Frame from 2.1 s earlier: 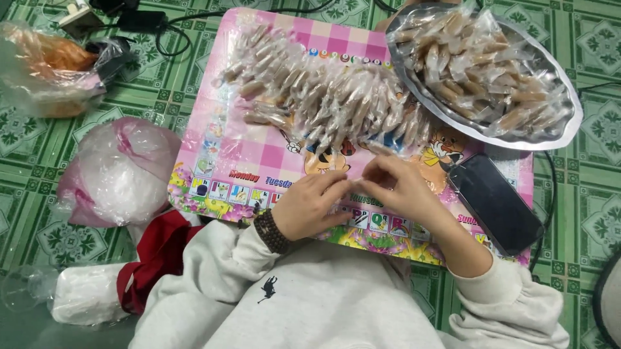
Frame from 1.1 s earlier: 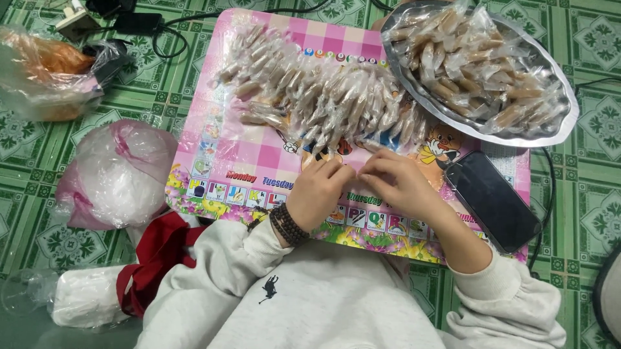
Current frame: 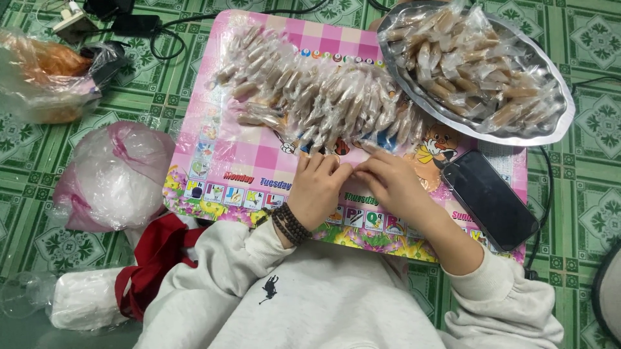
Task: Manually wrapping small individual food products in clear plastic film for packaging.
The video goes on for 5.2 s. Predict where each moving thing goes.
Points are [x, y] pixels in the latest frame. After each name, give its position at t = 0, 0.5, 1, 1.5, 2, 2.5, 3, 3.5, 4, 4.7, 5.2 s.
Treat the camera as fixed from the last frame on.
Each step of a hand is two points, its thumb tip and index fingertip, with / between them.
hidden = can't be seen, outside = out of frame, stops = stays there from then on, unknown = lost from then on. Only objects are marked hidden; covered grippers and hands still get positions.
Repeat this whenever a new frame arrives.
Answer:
small brown candy in clear wrap: [353, 172] [356, 168] [355, 162] [357, 167] [379, 156] [377, 152] [383, 158] [379, 151] [373, 160] [386, 161] [377, 155]
left hand: [341, 171]/[350, 169] [347, 169]/[355, 158] [350, 160]/[351, 156] [351, 163]/[356, 153] [366, 156]/[380, 142] [361, 143]/[367, 135] [368, 162]/[384, 149] [358, 142]/[367, 137] [358, 154]/[363, 145] [368, 161]/[386, 155] [365, 154]/[367, 156]
right hand: [358, 176]/[356, 174] [359, 179]/[359, 172] [359, 167]/[357, 156] [357, 171]/[360, 158] [388, 161]/[385, 148] [384, 167]/[385, 143] [395, 162]/[382, 159] [385, 156]/[383, 138] [390, 169]/[376, 147] [402, 158]/[391, 185] [389, 165]/[380, 141]

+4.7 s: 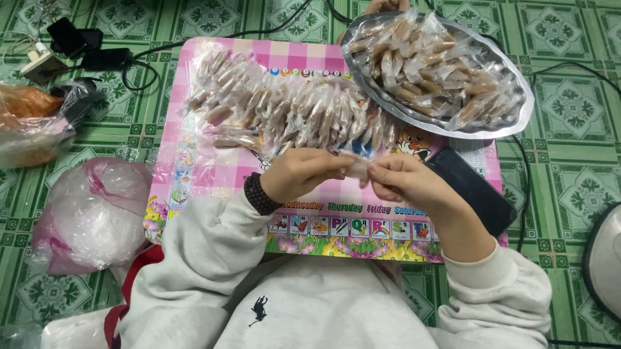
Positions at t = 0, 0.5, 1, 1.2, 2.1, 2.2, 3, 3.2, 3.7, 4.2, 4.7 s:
small brown candy in clear wrap: [357, 168] [350, 162] [355, 162] [347, 167] [358, 159] [358, 163] [356, 161] [356, 158] [350, 161] [346, 165] [365, 135]
left hand: [340, 169]/[355, 161] [338, 162]/[341, 164] [342, 164]/[351, 154] [333, 157]/[337, 173] [343, 166]/[359, 138] [344, 169]/[360, 150] [347, 165]/[355, 141] [345, 164]/[352, 151] [338, 157]/[353, 143] [337, 151]/[337, 180] [348, 177]/[342, 132]
right hand: [373, 163]/[366, 190] [362, 171]/[350, 148] [366, 158]/[353, 179] [358, 172]/[345, 151] [367, 155]/[363, 152] [371, 155]/[366, 168] [374, 156]/[364, 167] [370, 152]/[363, 167] [367, 161]/[362, 171] [361, 167]/[357, 178] [387, 132]/[385, 142]

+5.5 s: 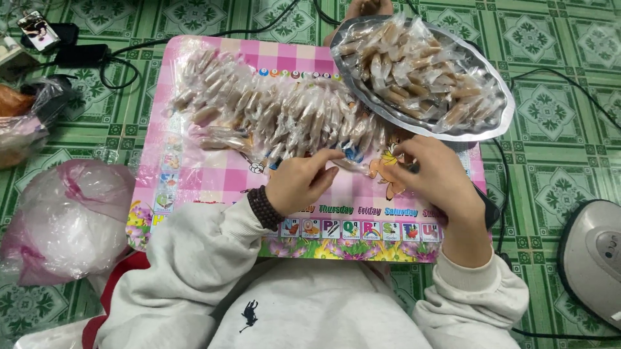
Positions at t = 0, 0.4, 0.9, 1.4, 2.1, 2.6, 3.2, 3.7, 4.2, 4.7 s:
small brown candy in clear wrap: hidden hidden hidden hidden hidden [402, 102] [341, 154] [351, 153] [347, 164] [353, 172]
clear plastic film sheet: hidden [376, 164] [375, 143] [338, 162] [361, 185] [361, 185] hidden hidden hidden hidden
left hand: [333, 170]/[343, 155] [338, 181]/[347, 175] [336, 185]/[346, 172] [327, 157]/[338, 148] [343, 195]/[344, 195] [343, 174]/[347, 175] [335, 154]/[342, 149] [341, 158]/[352, 139] [343, 169]/[347, 141] [352, 179]/[354, 165]
right hand: [391, 168]/[398, 154] [386, 173]/[386, 164] [394, 141]/[395, 133] [351, 171]/[345, 159] [387, 126]/[404, 107] [402, 117]/[401, 111] [347, 169]/[348, 155] [358, 160]/[364, 144] [349, 170]/[350, 156] [359, 175]/[356, 175]

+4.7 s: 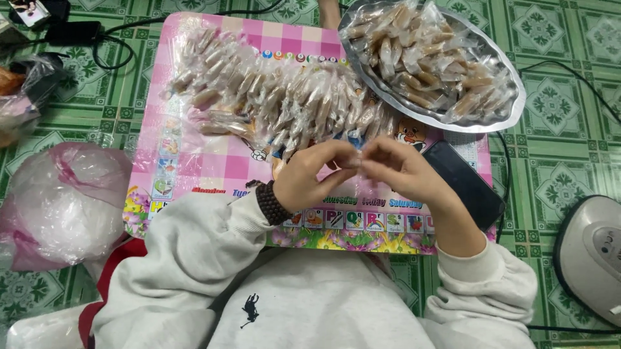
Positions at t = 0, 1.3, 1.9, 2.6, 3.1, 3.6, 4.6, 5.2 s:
small brown candy in clear wrap: [357, 163] [355, 176] [350, 170] [351, 177] [350, 173] [349, 167] [348, 163] [354, 159]
left hand: [357, 170]/[360, 156] [353, 184]/[345, 177] [337, 172]/[356, 157] [342, 183]/[344, 175] [349, 176]/[339, 172] [347, 176]/[338, 169] [347, 163]/[339, 162] [340, 156]/[352, 146]
right hand: [363, 167]/[360, 167] [363, 176]/[362, 178] [361, 175]/[353, 174] [359, 184]/[354, 174] [357, 181]/[354, 172] [356, 182]/[355, 174] [353, 179]/[352, 168] [368, 163]/[356, 145]

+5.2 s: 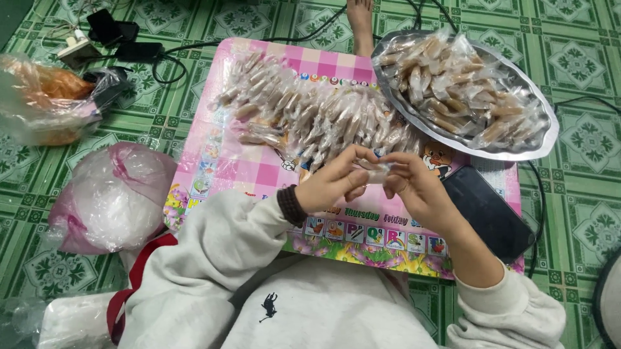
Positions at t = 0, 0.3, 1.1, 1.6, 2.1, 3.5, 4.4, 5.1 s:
left hand: [364, 170]/[375, 161] [363, 170]/[377, 157] [361, 164]/[367, 156] [369, 170]/[376, 159] [372, 182]/[384, 172] [356, 159]/[358, 168] [360, 162]/[367, 165] [358, 163]/[361, 168]
right hand: [389, 179]/[379, 160] [386, 185]/[372, 169] [381, 172]/[376, 159] [385, 177]/[369, 174] [395, 169]/[384, 196] [374, 180]/[361, 163] [379, 171]/[373, 157] [383, 171]/[370, 157]

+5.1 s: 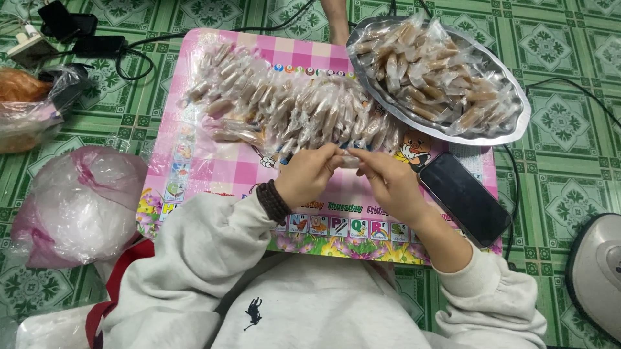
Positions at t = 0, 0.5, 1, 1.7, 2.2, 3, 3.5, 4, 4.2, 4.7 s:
small brown candy in clear wrap: [349, 161] [360, 162] [357, 144] hidden hidden hidden hidden hidden hidden hidden
small brown candy in clear wrap: hidden hidden hidden [421, 123] [356, 161] [352, 148] [352, 146] [351, 165] [354, 165] [356, 163]
left hand: [340, 158]/[343, 162] [346, 166]/[357, 154] [346, 156]/[345, 145] [348, 157]/[361, 128] [347, 147]/[337, 110] [354, 156]/[350, 118] [349, 150]/[339, 129] [351, 149]/[345, 147] [349, 149]/[351, 158] [353, 167]/[356, 165]
right hand: [365, 165]/[352, 151] [369, 155]/[361, 161] [411, 133]/[407, 141] [428, 129]/[426, 128] [359, 182]/[359, 182] [362, 167]/[369, 140] [356, 170]/[366, 145] [357, 174]/[360, 158] [357, 173]/[361, 157] [356, 171]/[360, 153]

